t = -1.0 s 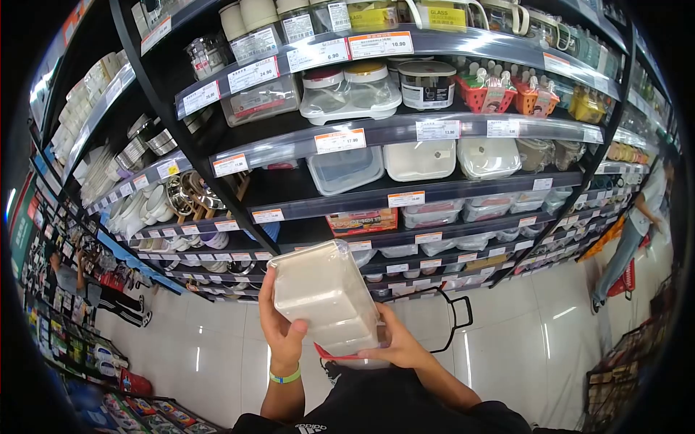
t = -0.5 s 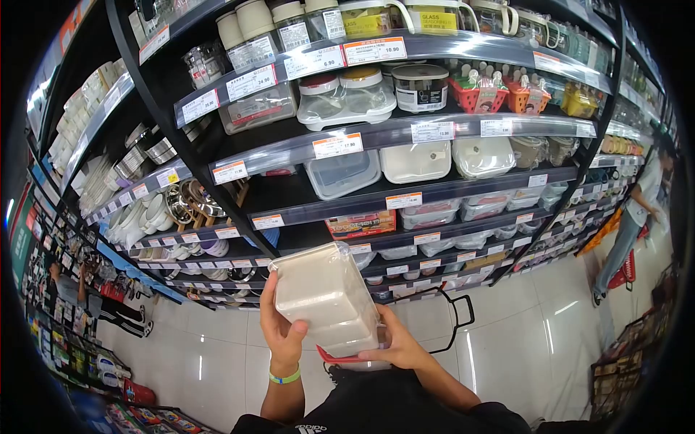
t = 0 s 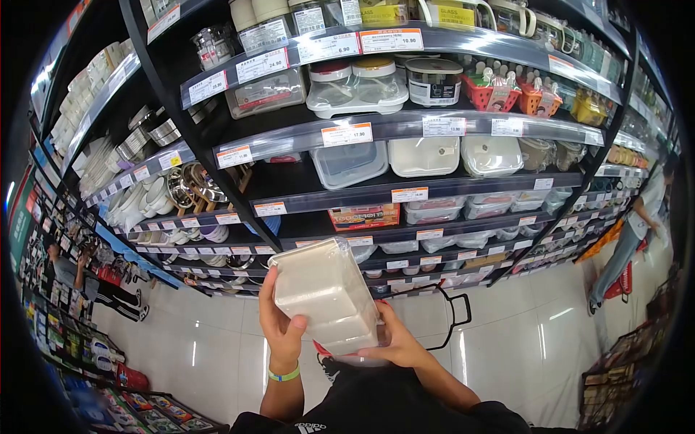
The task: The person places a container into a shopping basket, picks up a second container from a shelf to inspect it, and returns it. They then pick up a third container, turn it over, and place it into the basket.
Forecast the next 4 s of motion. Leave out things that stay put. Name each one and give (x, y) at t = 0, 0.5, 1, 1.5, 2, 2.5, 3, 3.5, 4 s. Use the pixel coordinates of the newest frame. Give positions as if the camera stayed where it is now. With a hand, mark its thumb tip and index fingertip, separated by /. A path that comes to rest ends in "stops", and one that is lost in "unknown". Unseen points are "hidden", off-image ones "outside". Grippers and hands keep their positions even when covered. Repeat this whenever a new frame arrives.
cream three-compartment seasoning box: (325, 296) (326, 293) (333, 291) (329, 294) (334, 311) (365, 336) (371, 328) (355, 324) (324, 313)
right hand: (361, 353)/(368, 304) (361, 353)/(369, 302) (365, 352)/(375, 302) (376, 335)/(376, 298) (394, 314)/(366, 315) (400, 320)/(378, 331) unknown

